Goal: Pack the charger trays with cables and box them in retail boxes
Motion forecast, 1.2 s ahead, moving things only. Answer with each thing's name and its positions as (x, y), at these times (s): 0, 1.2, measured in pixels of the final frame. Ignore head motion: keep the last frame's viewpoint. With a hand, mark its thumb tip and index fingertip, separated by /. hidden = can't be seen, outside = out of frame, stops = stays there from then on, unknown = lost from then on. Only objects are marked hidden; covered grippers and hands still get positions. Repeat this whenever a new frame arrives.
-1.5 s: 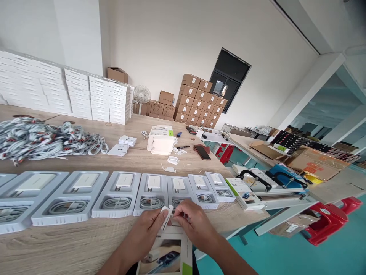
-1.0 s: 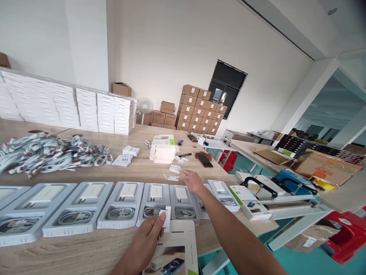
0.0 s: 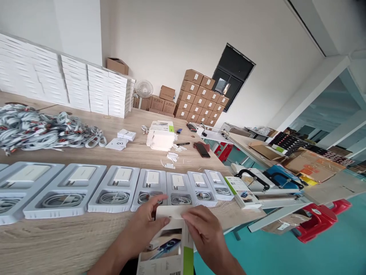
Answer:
small white hang tab: (170, 212) (175, 225)
left hand: (169, 217)/(170, 201) (172, 230)/(174, 226)
right hand: (190, 221)/(180, 217) (185, 227)/(184, 208)

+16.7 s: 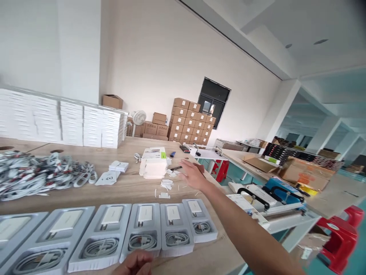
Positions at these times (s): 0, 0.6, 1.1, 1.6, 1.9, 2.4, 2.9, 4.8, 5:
white and green retail box: (154, 155) (161, 182) outside outside outside outside outside outside outside
small white hang tab: (164, 196) (164, 196) (164, 196) (164, 196) (164, 196) (164, 196) (164, 196) (165, 247) outside
right hand: (180, 174)/(179, 163) (179, 199)/(170, 192) outside/(181, 242) outside/(181, 273) outside/(174, 274) outside (182, 228)/(178, 233) (165, 239)/(161, 237) (156, 265)/(150, 264)

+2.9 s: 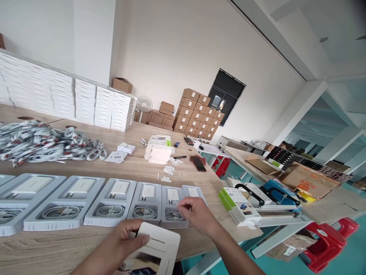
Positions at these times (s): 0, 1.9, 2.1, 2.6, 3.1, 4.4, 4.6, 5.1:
white and green retail box: (152, 252) (157, 245) (149, 260) (147, 265) (146, 262) (142, 261) (144, 256) (146, 256)
small white hang tab: (166, 180) (166, 216) (154, 236) (153, 240) (152, 234) (152, 227) (157, 225) (154, 228)
left hand: (154, 236)/(156, 242) (148, 226)/(151, 231) (150, 228)/(150, 240) (151, 238)/(148, 253) (150, 235)/(143, 253) (150, 226)/(148, 242) (150, 228)/(153, 223) (150, 230)/(150, 231)
right hand: (181, 206)/(177, 210) (166, 212)/(162, 210) (157, 230)/(151, 229) (153, 232)/(152, 241) (158, 230)/(155, 236) (161, 223)/(156, 223) (168, 224)/(164, 226) (168, 231)/(161, 232)

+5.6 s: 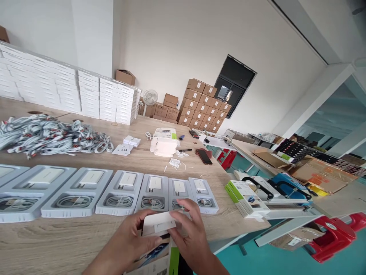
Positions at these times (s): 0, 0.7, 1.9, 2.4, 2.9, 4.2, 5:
white and green retail box: (156, 248) (169, 250) (158, 245) (164, 243) (170, 230) (168, 244) (170, 245)
left hand: (163, 234)/(165, 223) (170, 239)/(170, 229) unknown
right hand: (175, 225)/(171, 217) (180, 238)/(178, 225) (180, 234)/(179, 222) (186, 269)/(175, 228) (191, 231)/(179, 222) (182, 226)/(179, 229) (184, 220)/(180, 220)

